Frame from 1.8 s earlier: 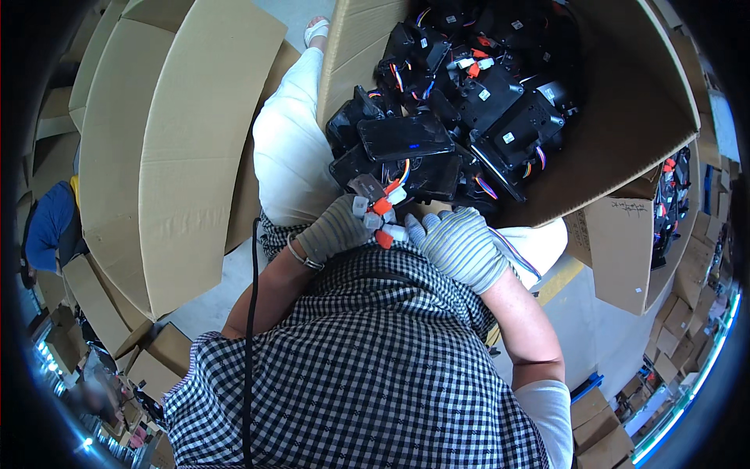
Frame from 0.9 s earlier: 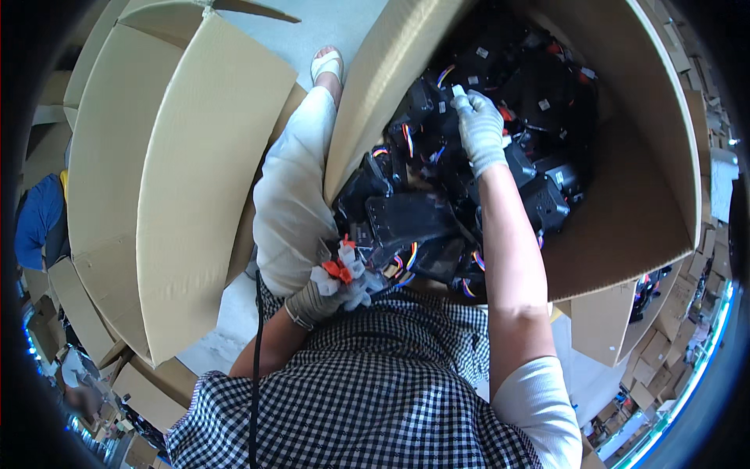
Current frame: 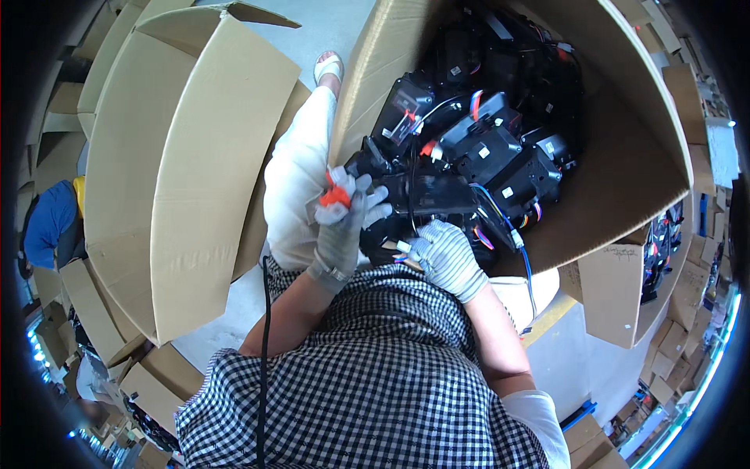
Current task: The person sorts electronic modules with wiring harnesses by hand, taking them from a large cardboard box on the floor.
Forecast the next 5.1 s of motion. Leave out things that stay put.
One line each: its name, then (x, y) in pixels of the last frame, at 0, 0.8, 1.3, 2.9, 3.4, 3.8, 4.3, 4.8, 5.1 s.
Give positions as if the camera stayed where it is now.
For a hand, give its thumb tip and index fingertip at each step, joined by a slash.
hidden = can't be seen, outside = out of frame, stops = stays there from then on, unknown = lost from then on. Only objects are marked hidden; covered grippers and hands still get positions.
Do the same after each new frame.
bunch of module harnesses with red and white connectors: (336, 195) (358, 194) (370, 252) (369, 247) (346, 242) (336, 223) (353, 229) (381, 259) (385, 271)
multicolored test cable with white plug: (405, 247) (421, 255) (423, 266) (457, 213) (509, 122) (383, 256) (430, 227) (417, 272) (419, 281)
black display module with wires: (409, 103) (462, 223) (455, 223) hidden hidden hidden hidden hidden hidden
black display module with wires: hidden hidden hidden hidden (420, 115) (426, 182) (420, 181) (421, 176) (411, 174)
left hand: (358, 194)/(355, 178) (378, 209)/(388, 196) (376, 247)/(384, 232) (376, 257)/(379, 237) (365, 247)/(368, 238) (366, 221)/(371, 207) (359, 225)/(364, 221) (376, 267)/(387, 241) (382, 287)/(395, 259)
right hand: (413, 255)/(417, 251) (427, 261)/(424, 255) (437, 274)/(423, 284) (454, 223)/(442, 234) (509, 134)/(494, 126) (393, 264)/(401, 261) (432, 247)/(428, 243) (435, 278)/(427, 271) (418, 204)/(424, 192)

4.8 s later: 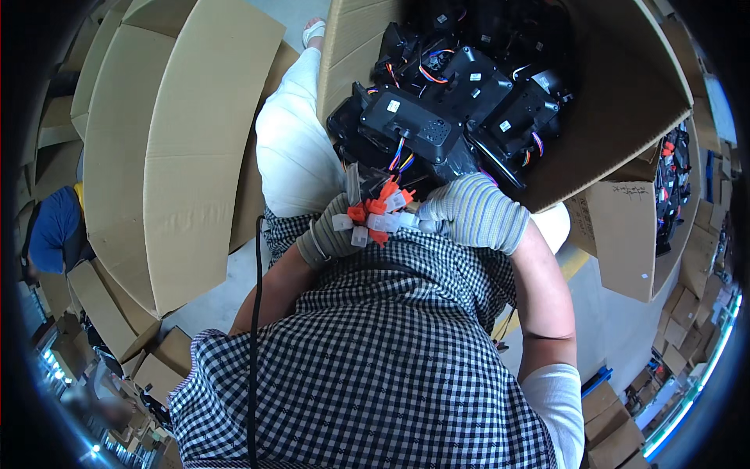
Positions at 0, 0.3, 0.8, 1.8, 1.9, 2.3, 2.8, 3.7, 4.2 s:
bunch of module harnesses with red and white connectors: (375, 213) (379, 224) (394, 259) (354, 219) (351, 217) (324, 180) (355, 139) (378, 225) (374, 220)
multicolored test cable with white plug: (412, 220) (417, 232) (450, 260) (471, 78) (442, 39) (430, 116) (392, 221) (419, 216) (408, 226)
black display module with wires: (409, 122) (396, 119) (422, 105) (440, 168) (444, 168) hidden hidden hidden hidden
left hand: (371, 221)/(381, 194) (378, 242)/(390, 210) (395, 259)/(415, 236) (341, 197)/(369, 199) (341, 194)/(364, 199) (346, 186)/(347, 169) (386, 164)/(380, 134) (370, 182)/(387, 172) (370, 229)/(387, 204)
right hand: (433, 225)/(424, 219) (406, 148)/(413, 136) (450, 129)/(441, 106) (483, 114)/(461, 121) (457, 56)/(441, 62) (449, 132)/(438, 145) (417, 230)/(408, 221) (434, 209)/(421, 230) (409, 226)/(404, 242)

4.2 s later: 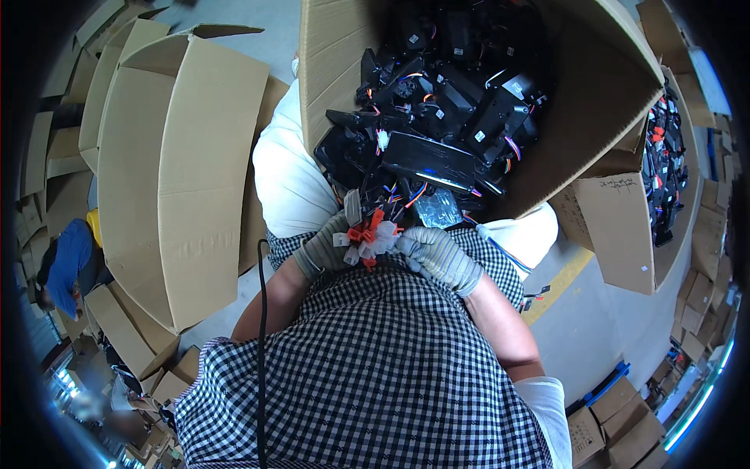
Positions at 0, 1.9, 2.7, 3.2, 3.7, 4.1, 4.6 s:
bunch of module harnesses with red and white connectors: (369, 236) (355, 214) (348, 250) (341, 260) (339, 240) (309, 236) (305, 241)
multicolored test cable with white plug: (398, 239) (441, 216) (391, 244) (385, 248) (382, 239) (346, 239) (345, 243)
black display module with wires: (429, 162) (361, 134) (362, 142) (357, 151) (361, 148) hidden hidden
black display module with wires: hidden (442, 163) (443, 171) (446, 179) (448, 177) hidden hidden
left hand: (366, 244)/(380, 220) (349, 219)/(370, 205) (337, 227)/(359, 230) (339, 238)/(353, 242) (343, 254)/(359, 232) (322, 250)/(329, 233) (312, 241)/(320, 232)
right hand: (399, 239)/(397, 254) (450, 226)/(432, 233) (409, 250)/(404, 263) (407, 271)/(401, 266) (401, 258)/(398, 259) (359, 252)/(353, 248) (350, 241)/(352, 246)

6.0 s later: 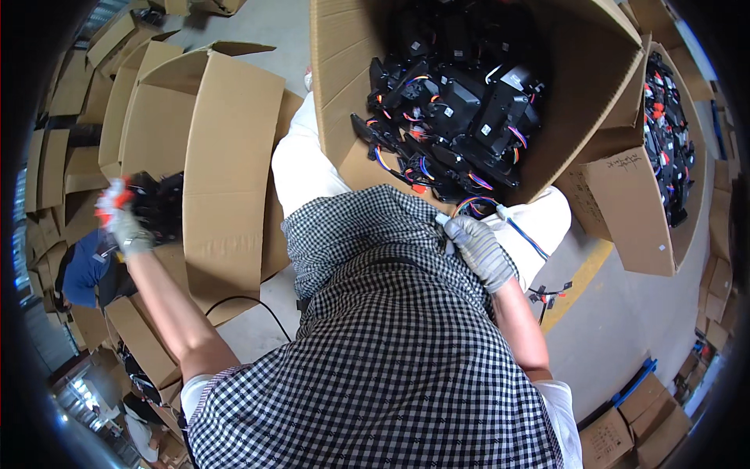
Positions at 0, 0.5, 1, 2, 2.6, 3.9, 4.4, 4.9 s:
multicolored test cable with white plug: (444, 220) (413, 227) (419, 240) (407, 213) (402, 223) (352, 247) (351, 249) (387, 216)
small bunch of module harnesses with red and white connectors: (420, 189) (420, 189) (403, 184) (419, 183) (390, 224) (354, 225) (361, 224) (339, 197)
left hand: (120, 182)/(124, 183) (170, 192)/(161, 185) (408, 201)/(400, 187) (391, 212)/(402, 187) (377, 232)/(378, 208) (340, 250)/(346, 230) (344, 251)/(344, 232) (333, 199)/(326, 183)
right hand: (449, 224)/(448, 238) (418, 225)/(426, 225) (423, 244)/(413, 237) (417, 225)/(404, 209) (418, 243)/(412, 235) (360, 246)/(362, 266) (361, 250)/(360, 265) (387, 227)/(391, 228)

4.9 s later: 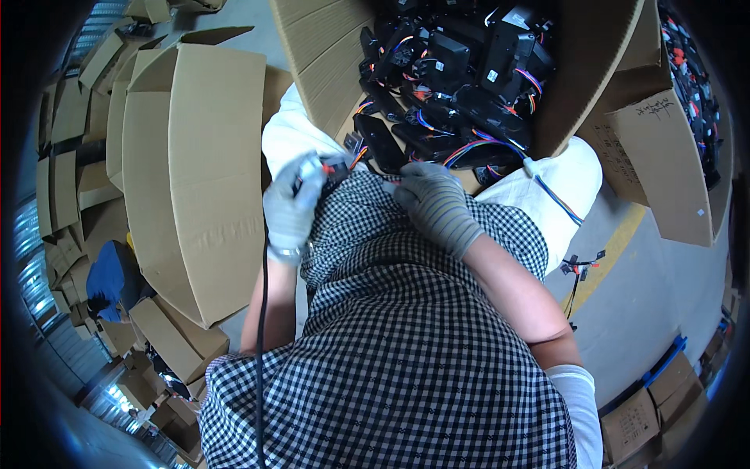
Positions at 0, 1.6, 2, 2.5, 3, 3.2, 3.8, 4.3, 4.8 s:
multicolored test cable with white plug: (391, 188) (387, 188) (380, 197) (371, 209) (374, 193) (391, 176) (373, 196) (372, 224) (368, 241)
small bunch of module harnesses with red and white connectors: (322, 170) (369, 197) (362, 206) (358, 208) (366, 189) (357, 179) (354, 184) (359, 210) (355, 228)
left hand: (323, 173)/(316, 157) (373, 202)/(373, 168) (370, 207)/(367, 173) (362, 215)/(369, 184) (380, 194)/(373, 174) (364, 177)/(365, 169) (365, 183)/(368, 178) (372, 207)/(372, 201) (368, 228)/(375, 226)
right hand: (392, 201)/(398, 201) (397, 197)/(384, 190) (385, 200)/(378, 206) (372, 207)/(374, 229) (388, 190)/(380, 191) (407, 172)/(395, 174) (386, 195)/(388, 199) (379, 230)/(380, 232) (374, 243)/(358, 232)

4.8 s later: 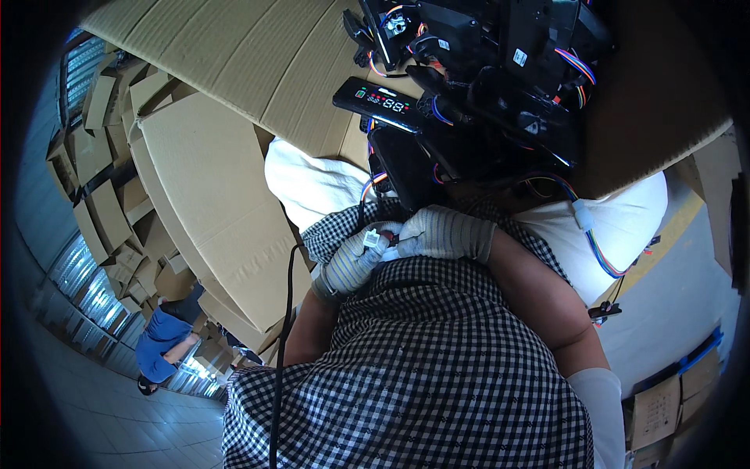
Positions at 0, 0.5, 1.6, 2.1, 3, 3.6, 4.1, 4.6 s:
multicolored test cable with white plug: (391, 252) (390, 235) (528, 122) (572, 104) (461, 69) (380, 221) (408, 245) (406, 244)
small bunch of module harnesses with red and white connectors: (379, 239) (375, 226) (351, 221) (381, 196) (254, 184) (354, 205) (395, 231) (392, 231)
black display module with wires: (524, 115) (524, 115) (541, 101) (512, 110) (405, 195) (335, 131) (367, 128) (371, 124)
left hand: (389, 242)/(400, 232) (399, 249)/(398, 217) (363, 232)/(382, 204) (405, 214)/(404, 204) (260, 196)/(267, 148) (365, 199)/(364, 181) (409, 239)/(409, 231) (408, 240)/(412, 233)
right hand: (395, 259)/(384, 240) (408, 231)/(392, 220) (527, 125)/(517, 121) (576, 114)/(567, 104) (465, 72)/(472, 79) (398, 232)/(408, 236) (414, 250)/(415, 248) (416, 246)/(420, 244)

